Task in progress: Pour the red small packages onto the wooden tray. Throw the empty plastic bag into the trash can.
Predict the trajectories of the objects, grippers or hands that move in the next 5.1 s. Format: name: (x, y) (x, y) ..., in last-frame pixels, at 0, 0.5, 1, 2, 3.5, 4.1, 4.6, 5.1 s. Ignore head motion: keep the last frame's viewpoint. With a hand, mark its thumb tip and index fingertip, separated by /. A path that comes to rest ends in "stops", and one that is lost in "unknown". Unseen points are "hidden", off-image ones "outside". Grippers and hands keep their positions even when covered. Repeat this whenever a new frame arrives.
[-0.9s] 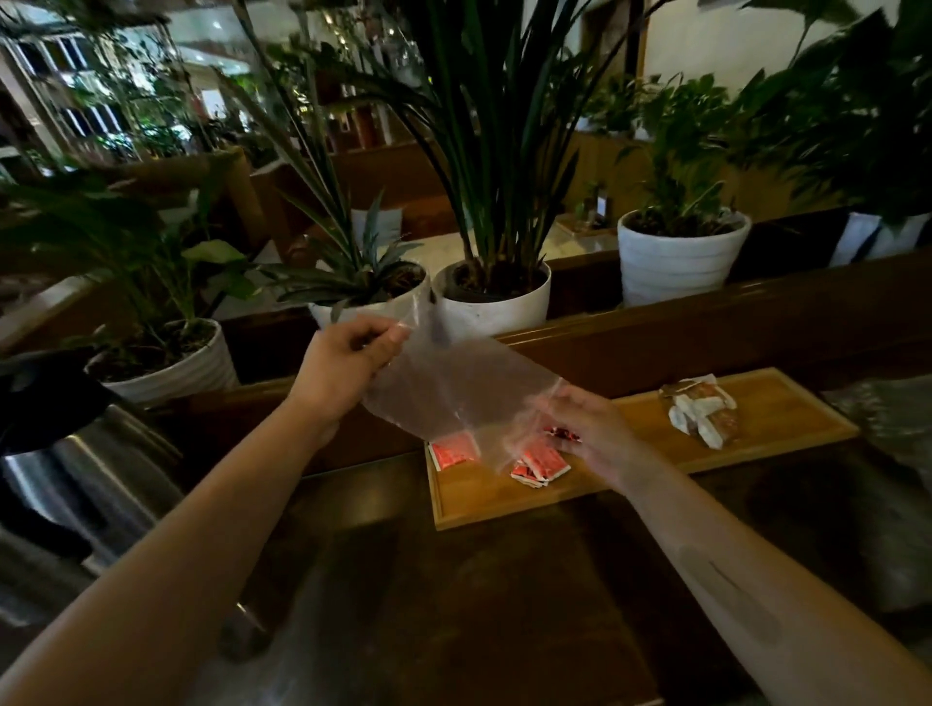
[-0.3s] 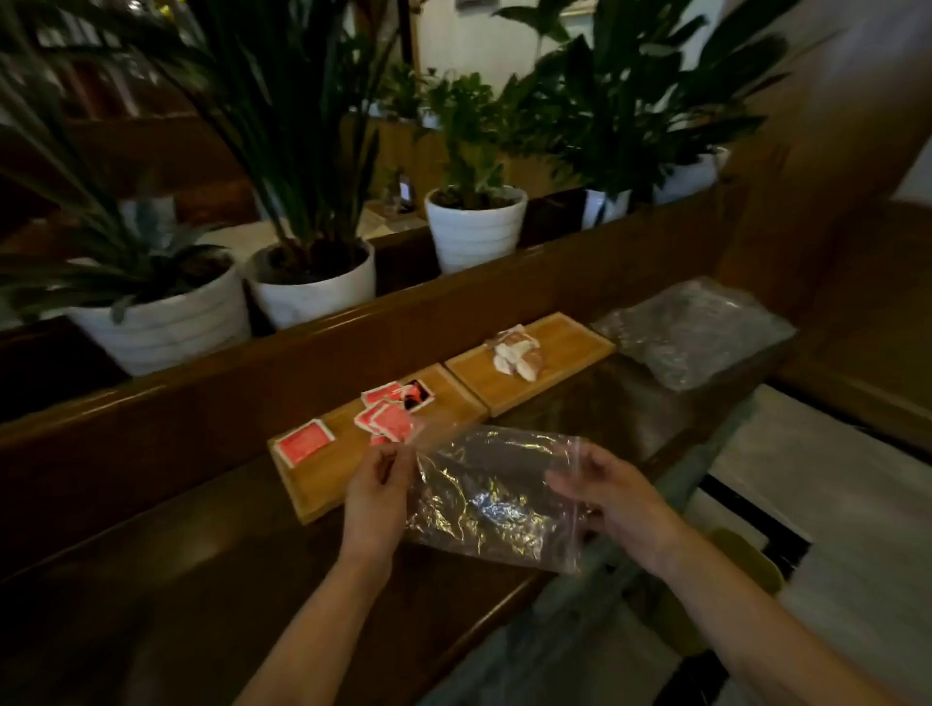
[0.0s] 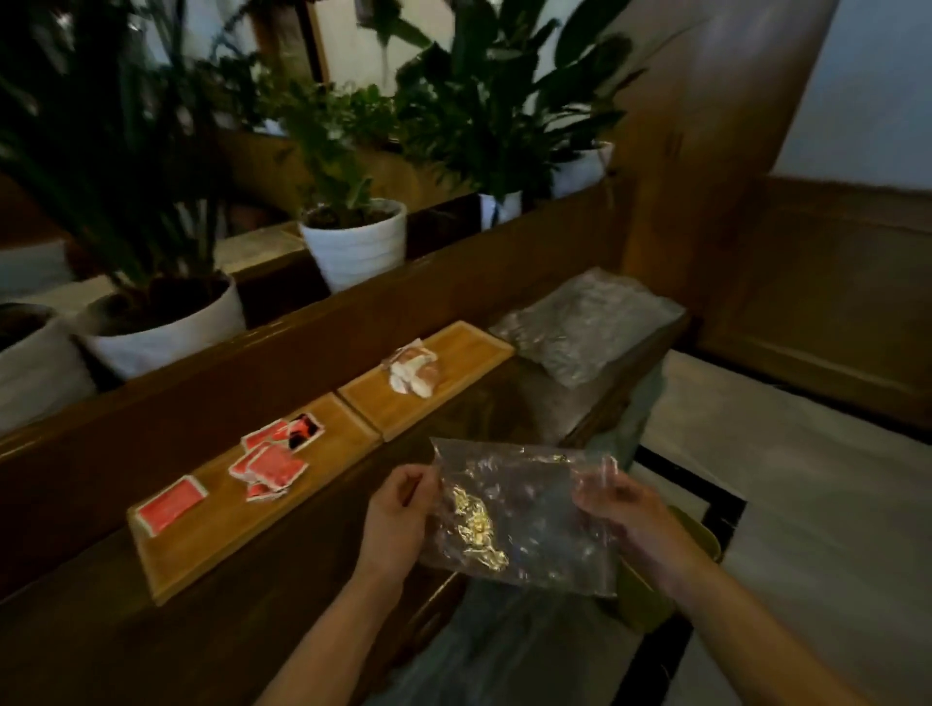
small clear zip bag: (521, 515) (714, 450) (701, 420) (778, 407) (817, 497) (727, 558) (696, 550) hidden
large crinkled clear plastic bag: (588, 325) (588, 325) (588, 325) (646, 332) (718, 474) (678, 537) (670, 551) (665, 550)
left hand: (427, 474)/(439, 479) (630, 409)/(643, 406) (646, 344)/(645, 339) (654, 339)/(667, 326) (714, 489)/(718, 475) (672, 543)/(672, 536) (672, 550)/(665, 551) (665, 532)/(659, 543)
right hand: (563, 500)/(561, 479) (777, 443)/(768, 419) (723, 413)/(713, 406) (797, 411)/(791, 403) (835, 500)/(826, 495) (742, 547)/(733, 548) (696, 549)/(695, 559) (689, 554)/(686, 560)

